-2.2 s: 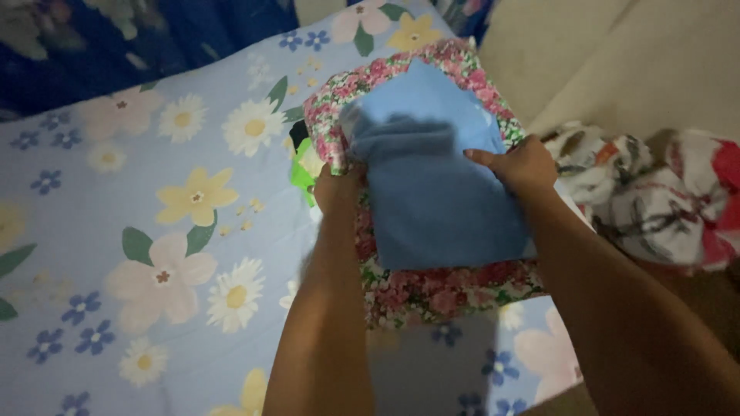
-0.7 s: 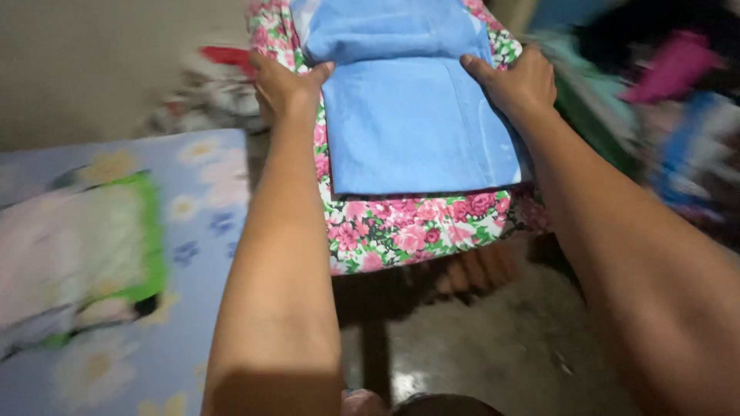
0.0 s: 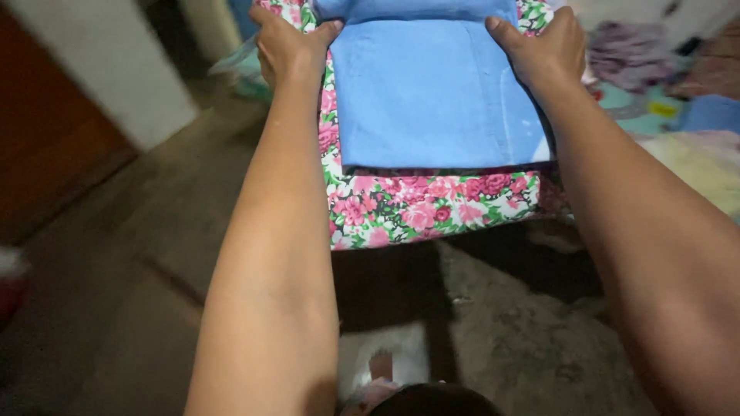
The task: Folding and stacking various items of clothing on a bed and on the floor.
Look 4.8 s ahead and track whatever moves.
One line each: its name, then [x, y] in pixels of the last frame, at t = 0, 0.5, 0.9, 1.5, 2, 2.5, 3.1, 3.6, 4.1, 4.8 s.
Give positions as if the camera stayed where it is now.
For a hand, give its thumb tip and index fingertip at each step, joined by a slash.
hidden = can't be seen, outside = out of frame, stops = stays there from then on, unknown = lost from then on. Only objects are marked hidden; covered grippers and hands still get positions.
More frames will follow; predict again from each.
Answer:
folded blue and pink floral cloth stack: [434, 87] [537, 39] [588, 7] [563, 30] [555, 55] [536, 63] [537, 36] [537, 36] hidden hidden
left hand: [334, 28]/[262, 12] outside outside outside outside [537, 6]/outside outside [411, 15]/outside [296, 79]/[259, 65] [97, 214]/[17, 218]
right hand: [490, 26]/[551, 27] outside outside outside [565, 2]/outside [545, 14]/outside outside [424, 13]/outside [302, 79]/[281, 52] [115, 231]/[37, 202]

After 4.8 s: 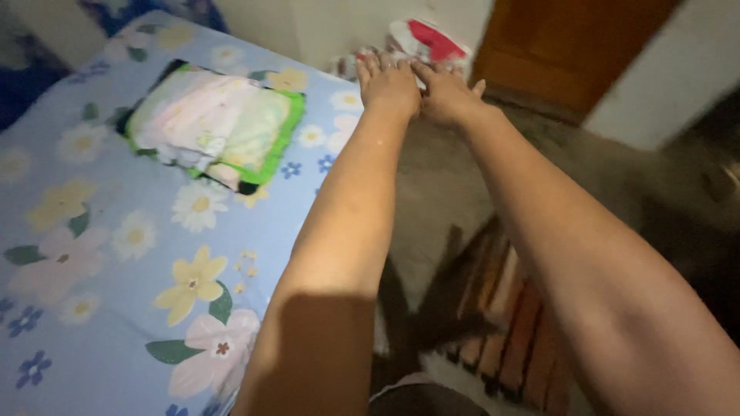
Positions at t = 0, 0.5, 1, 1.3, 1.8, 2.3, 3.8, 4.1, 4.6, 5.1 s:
pink polka-dot and green-trimmed cloth stack: [208, 121] [208, 121] [208, 121] [208, 121] [208, 121] [253, 111] [260, 100] [267, 98] [296, 87] [389, 58]
left hand: [418, 96]/[398, 58] [331, 70]/[308, 48] [265, 66]/[246, 50] [250, 79]/[232, 70] [226, 101]/[206, 100] [223, 105]/[212, 134] [226, 98]/[226, 124] [215, 85]/[220, 116] [240, 65]/[248, 82] [347, 24]/[337, 32]
right hand: [408, 112]/[411, 60] [335, 73]/[320, 46] [274, 58]/[256, 44] [256, 75]/[242, 63] [248, 87]/[239, 80] [254, 90]/[265, 73] [258, 69]/[268, 82] [269, 73]/[269, 80] [302, 57]/[301, 65] [412, 28]/[413, 37]

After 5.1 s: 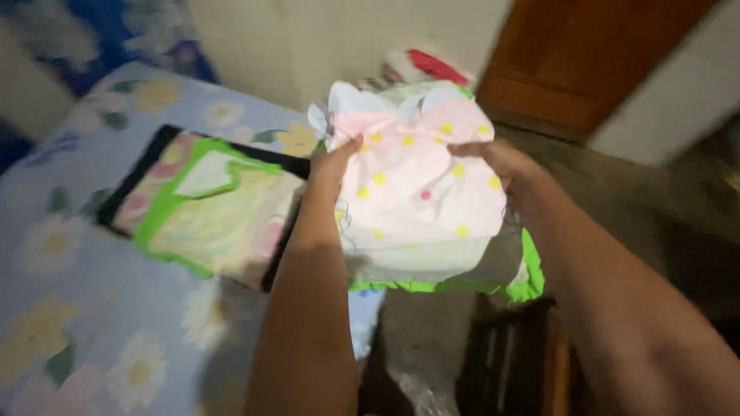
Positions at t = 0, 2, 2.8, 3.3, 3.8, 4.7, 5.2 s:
pink polka-dot and green-trimmed cloth stack: [422, 185] hidden hidden outside outside outside outside

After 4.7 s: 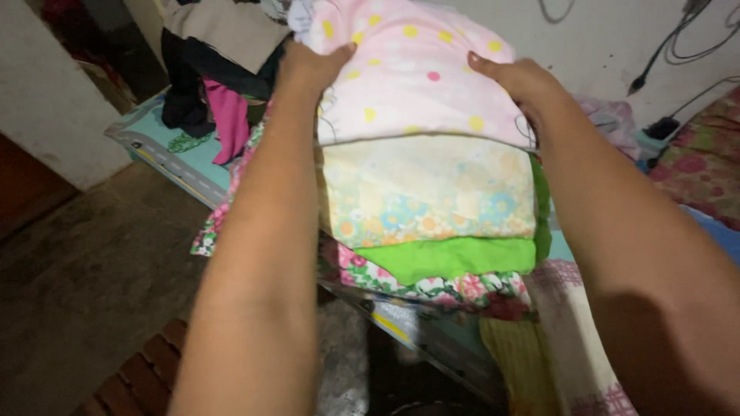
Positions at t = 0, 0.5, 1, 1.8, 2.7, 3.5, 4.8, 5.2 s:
pink polka-dot and green-trimmed cloth stack: [428, 127] [391, 141] [364, 125] hidden hidden hidden hidden hidden
right hand: [468, 57]/[488, 70] [368, 42]/[385, 35] [135, 130]/[131, 97] outside unknown

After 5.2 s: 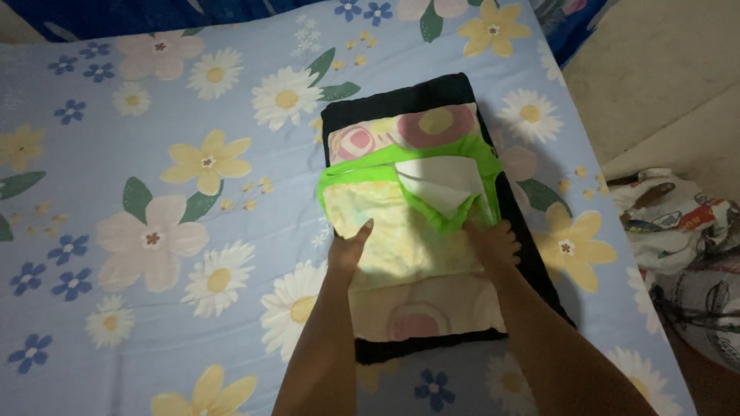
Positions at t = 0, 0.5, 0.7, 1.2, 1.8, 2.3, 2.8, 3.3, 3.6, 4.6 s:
green-trimmed yellow and pink swirl cloth stack: [410, 222] [408, 226] [404, 223] [403, 222] [365, 222] [301, 276] [180, 330] outside outside hidden
left hand: [372, 225]/[342, 229] [363, 238]/[349, 234] [360, 241]/[338, 244] [358, 242]/[329, 247] [332, 234]/[326, 226] [259, 283]/[241, 290] [66, 340]/[74, 323] outside unknown
right hand: [457, 224]/[505, 224] [455, 246]/[490, 230] [450, 246]/[476, 220] [453, 251]/[490, 212] [398, 223]/[418, 191] [334, 258]/[338, 227] [228, 256]/[236, 252] outside outside unknown

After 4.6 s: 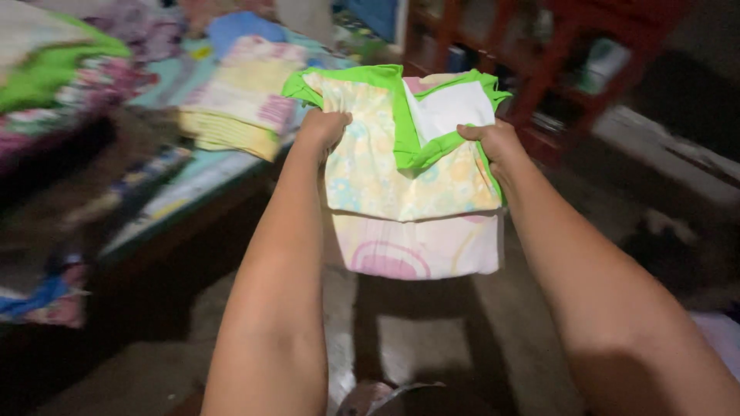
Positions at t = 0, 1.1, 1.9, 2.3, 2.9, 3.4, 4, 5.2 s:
green-trimmed yellow and pink swirl cloth stack: [410, 173] [227, 75] [200, 110] [197, 147] [172, 121] [160, 105] [160, 105] hidden
yellow patchwork cloth with stripes and plaid: [243, 95] [243, 95] [243, 95] [243, 95] [243, 95] [228, 83] outside outside
left hand: [350, 121]/[344, 131] [166, 59]/[148, 62] [141, 126]/[129, 141] [145, 167]/[124, 181] [182, 130]/[146, 124] [236, 144]/[202, 126] [201, 143]/[179, 131] outside
right hand: [459, 131]/[461, 122] [253, 47]/[253, 43] [207, 88]/[205, 90] [197, 129]/[197, 130] [216, 133]/[225, 135] [236, 148]/[239, 141] [204, 75]/[198, 67] [110, 366]/[65, 399]

